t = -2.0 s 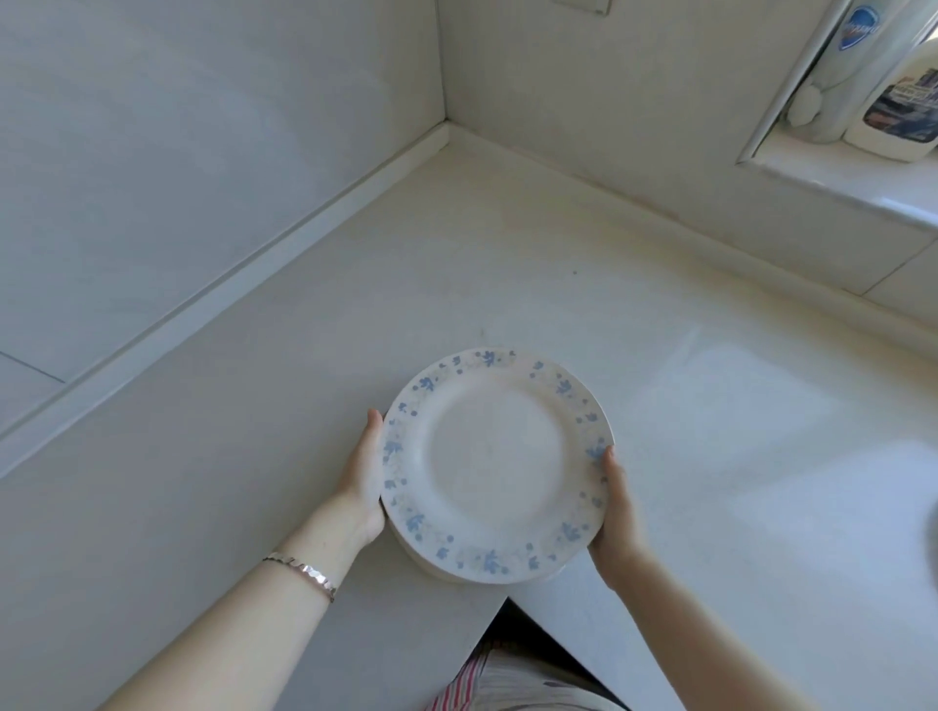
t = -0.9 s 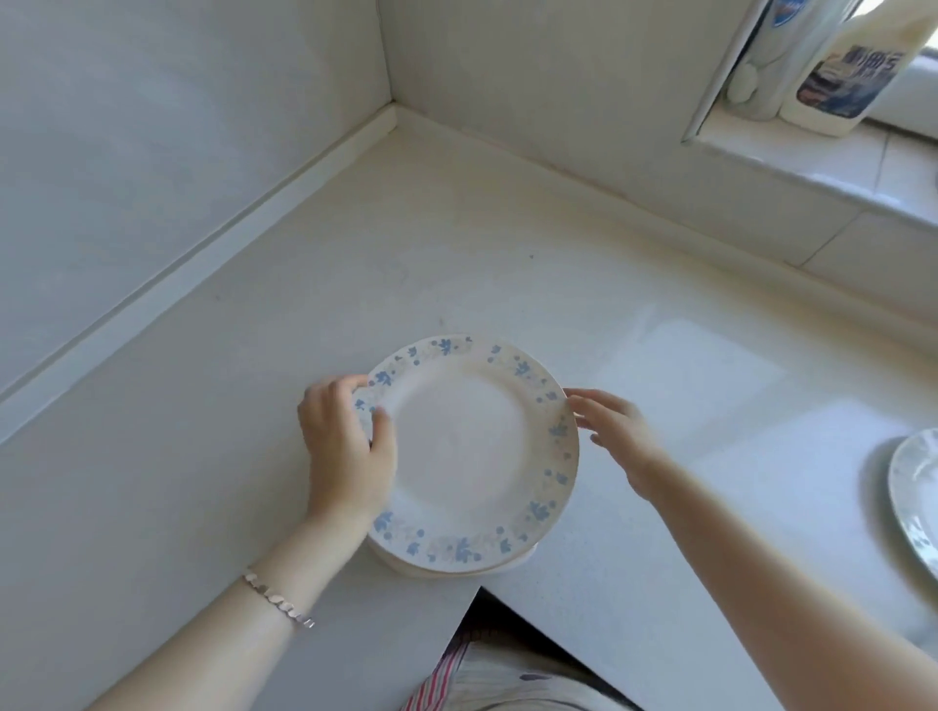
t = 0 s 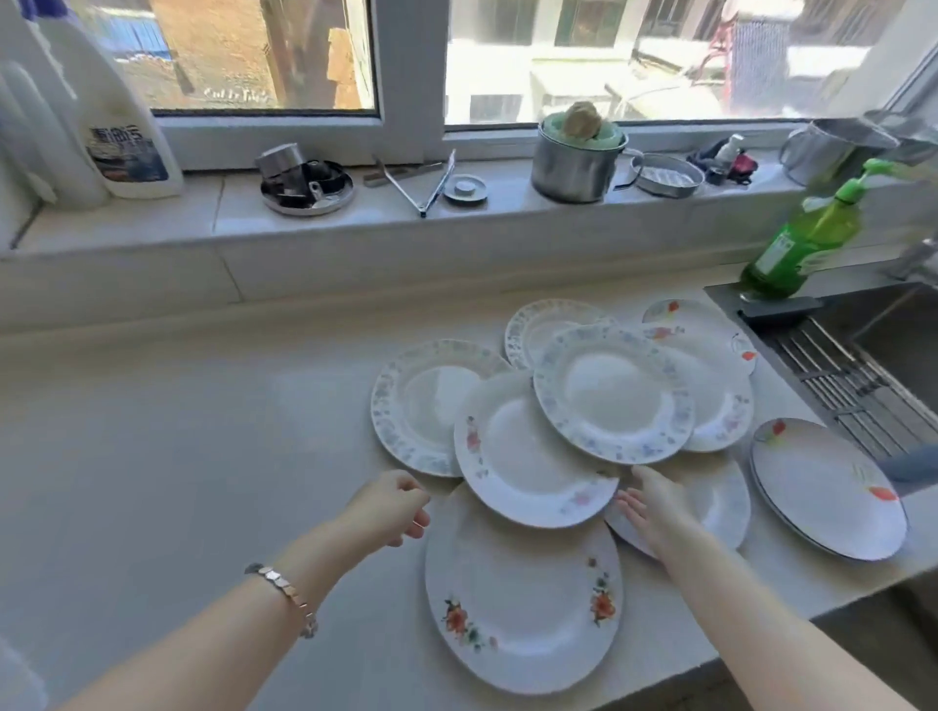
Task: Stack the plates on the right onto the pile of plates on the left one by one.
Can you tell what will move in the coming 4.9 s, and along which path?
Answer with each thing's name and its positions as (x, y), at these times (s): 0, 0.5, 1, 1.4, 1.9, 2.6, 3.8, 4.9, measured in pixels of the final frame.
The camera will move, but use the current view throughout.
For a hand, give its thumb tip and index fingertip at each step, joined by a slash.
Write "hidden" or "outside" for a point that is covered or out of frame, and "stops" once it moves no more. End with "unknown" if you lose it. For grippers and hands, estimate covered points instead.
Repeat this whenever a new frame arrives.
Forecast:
pink-flowered plate: (525, 454) (531, 449) (521, 437) (346, 473) outside outside outside hidden
blue-flowered plate: (613, 393) (618, 395) (620, 384) (528, 392) (76, 524) outside outside outside
left hand: (424, 491)/(429, 501) (467, 471)/(442, 450) (451, 451)/(454, 452) (218, 473)/(230, 475) outside outside outside outside
right hand: (628, 469)/(629, 480) (641, 435)/(640, 419) (668, 423)/(652, 411) (609, 443)/(570, 412) (169, 572)/(206, 492) outside/(1, 559) outside (67, 594)/(55, 601)

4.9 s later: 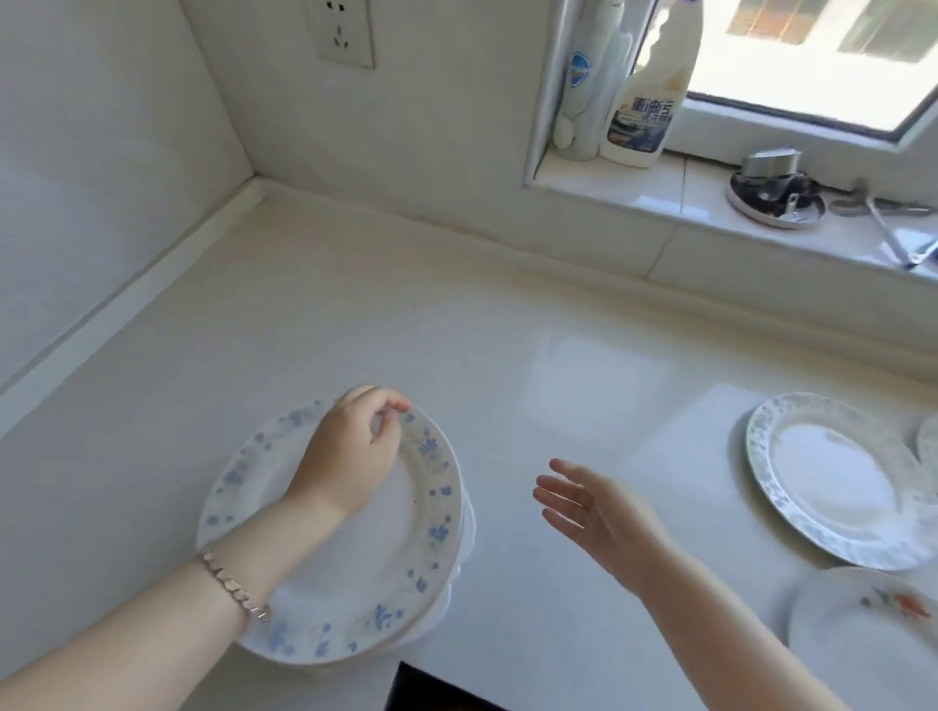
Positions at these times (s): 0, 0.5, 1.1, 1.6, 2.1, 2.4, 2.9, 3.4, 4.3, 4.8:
red-flowered plate: (868, 642) (868, 642) (920, 705) (881, 651) (444, 498) (314, 533) (331, 522) (261, 557) hidden hidden
leaf-rimmed plate: (838, 478) (838, 478) (843, 464) (918, 445) (709, 420) (557, 410) (503, 408) (404, 476) (330, 522) (323, 525)
left hand: (386, 408)/(407, 409) (702, 483)/(732, 502) (821, 635)/(824, 638) (777, 552)/(798, 577) (293, 458)/(319, 485) (154, 513)/(172, 520) (191, 479)/(180, 516) (193, 485)/(210, 456) (204, 483)/(258, 485) (203, 482)/(264, 492)
right hand: (559, 473)/(548, 473) (918, 553)/(905, 559) (897, 498)/(889, 476) outside (770, 457)/(752, 431) (618, 438)/(601, 414) (559, 435)/(546, 406) (480, 459)/(477, 433) (429, 455)/(437, 441) (420, 475)/(404, 468)

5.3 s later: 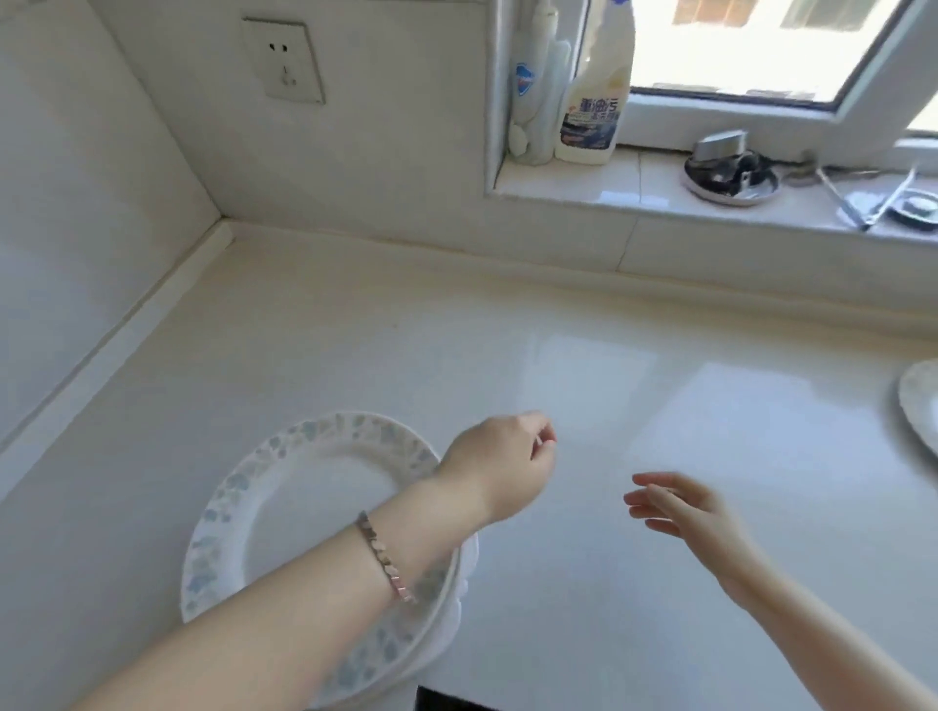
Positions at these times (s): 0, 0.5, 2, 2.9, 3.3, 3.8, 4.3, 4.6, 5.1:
pale blue-flowered plate: outside outside (889, 527) (326, 526) (323, 557) (276, 613) (259, 675) hidden hidden
pink-flowered plate: outside outside outside (520, 419) (475, 414) (398, 483) (348, 531) (325, 554) (274, 672)
left hand: (547, 434)/(551, 439) (937, 531)/outside (830, 502)/(858, 499) (214, 598)/(214, 597) (192, 585)/(181, 620) (191, 553)/(193, 546) (166, 549)/(179, 515) (172, 549)/(186, 517) (323, 475)/(321, 461)
right hand: (647, 490)/(628, 486) outside outside (590, 455)/(574, 437) (545, 439)/(529, 425) (479, 478)/(473, 468) (431, 497)/(438, 498) (391, 501)/(429, 438) (493, 466)/(473, 481)

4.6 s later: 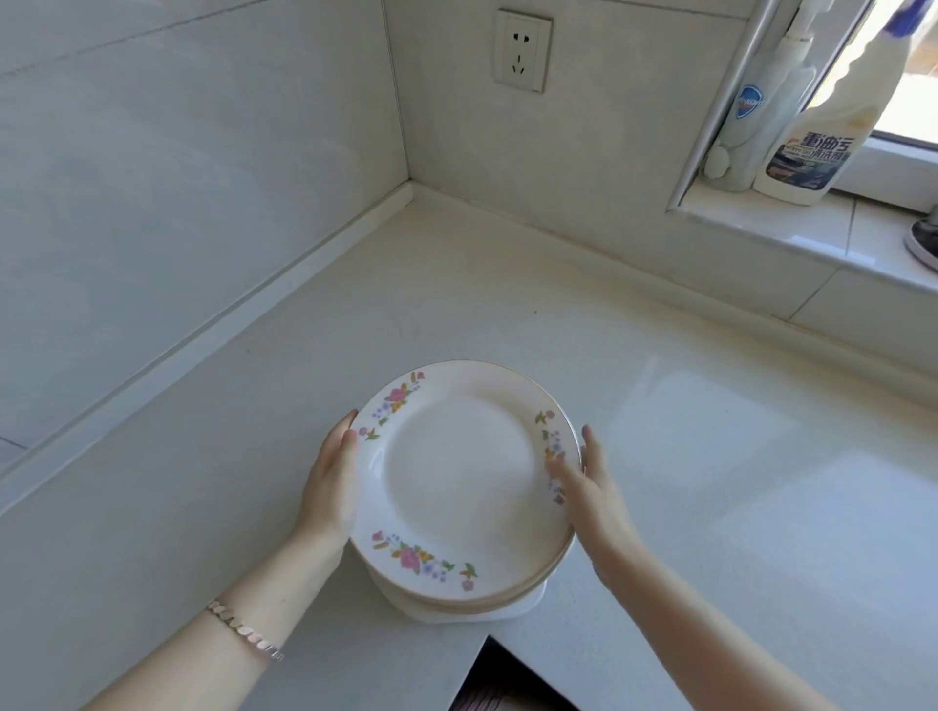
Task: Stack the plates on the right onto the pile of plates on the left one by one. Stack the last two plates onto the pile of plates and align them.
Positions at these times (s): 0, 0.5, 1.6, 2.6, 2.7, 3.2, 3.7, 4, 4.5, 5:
pink-flowered plate: (465, 481) (405, 557) (405, 557) (405, 557) (405, 557) hidden hidden hidden hidden hidden
leaf-rimmed plate: hidden hidden outside (557, 463) (507, 468) (460, 472) (459, 473) (462, 474) (474, 572) (474, 572)
left hand: (351, 429)/(359, 409) (493, 412)/(484, 401) outside (426, 394)/(402, 436) (387, 407)/(359, 442) (361, 403)/(330, 435) (345, 406)/(394, 428) (349, 410)/(392, 431) (778, 454)/(785, 469) outside
right hand: (536, 458)/(573, 418) (636, 464)/(607, 471) outside (648, 470)/(641, 447) (604, 470)/(598, 448) (552, 467)/(569, 424) (579, 434)/(545, 425) (568, 439)/(539, 429) (850, 551)/(830, 559) outside

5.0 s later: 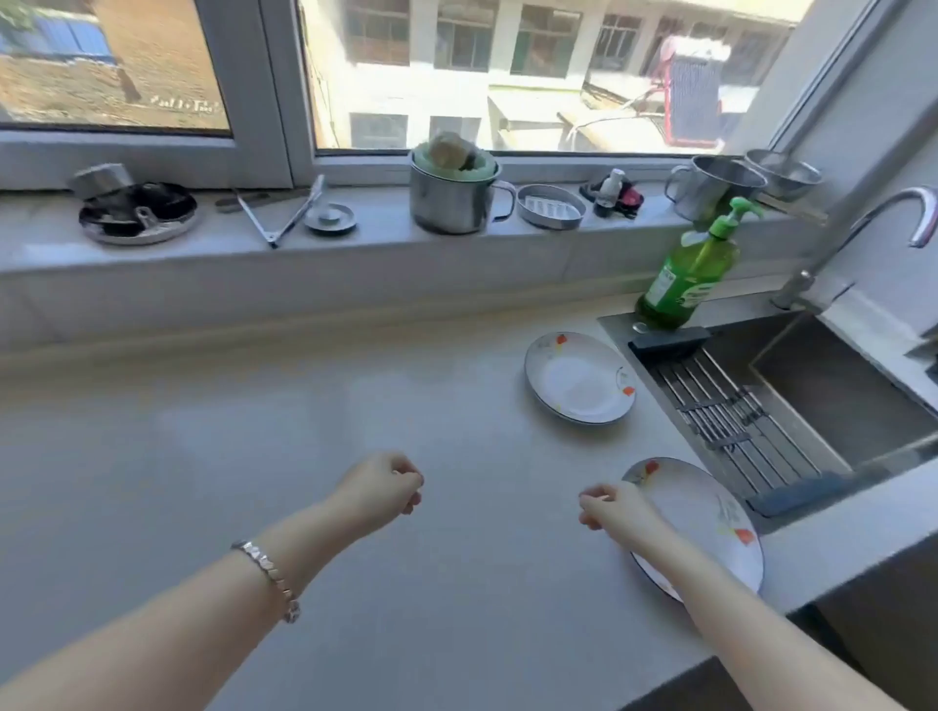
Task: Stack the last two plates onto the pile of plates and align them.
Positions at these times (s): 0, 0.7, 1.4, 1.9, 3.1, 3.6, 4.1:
blue-edged tulip plate: (580, 377) (580, 377) (556, 375) (198, 442) hidden outside outside
blue-edged tulip plate: (698, 525) (633, 562) (632, 434) (408, 404) outside outside outside
left hand: (417, 478)/(426, 486) (530, 444)/(539, 449) (515, 396)/(517, 394) (78, 497)/(109, 507) unknown
right hand: (582, 505)/(575, 507) (687, 452)/(701, 482) (699, 410)/(679, 418) (473, 380)/(458, 417) outside outside outside

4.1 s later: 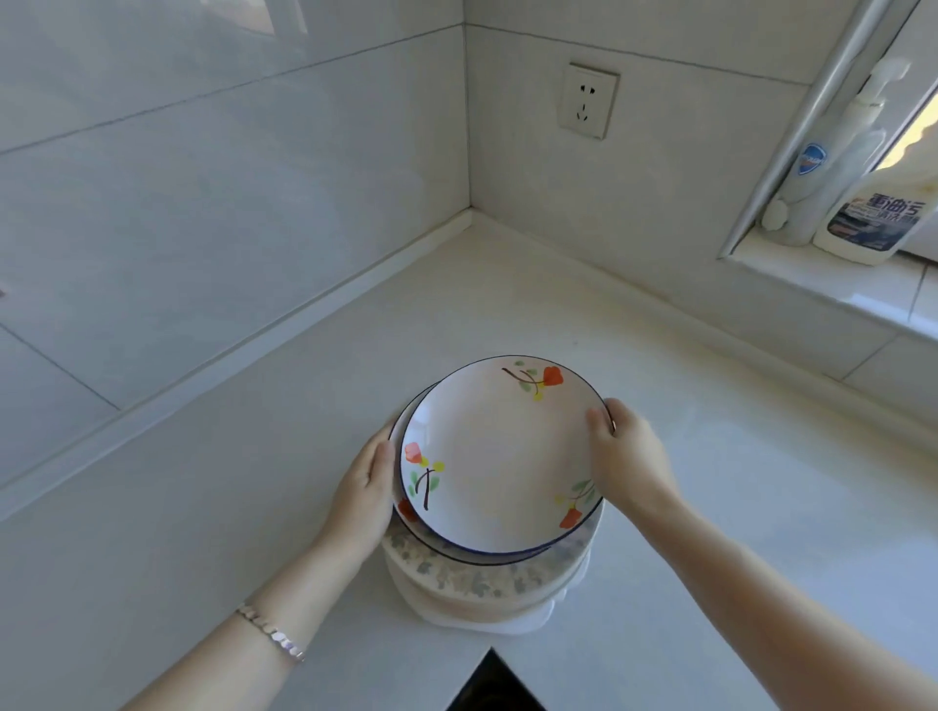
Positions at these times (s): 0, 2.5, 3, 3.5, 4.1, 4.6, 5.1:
stack of plates with scalloped base: (491, 579) (494, 526) (503, 473) (511, 430) (503, 318) (502, 314) (490, 287)
leaf-rimmed plate: (491, 578) (422, 561) (441, 511) (457, 471) (499, 310) (498, 310) (487, 272)
blue-edged tulip plate: (440, 545) hidden hidden hidden (503, 288) (502, 284) (488, 249)
blue-edged tulip plate: (506, 454) (525, 488) (524, 433) (523, 390) (509, 255) (506, 249) (494, 219)
left hand: (385, 436)/(409, 412) (375, 515)/(415, 551) unknown

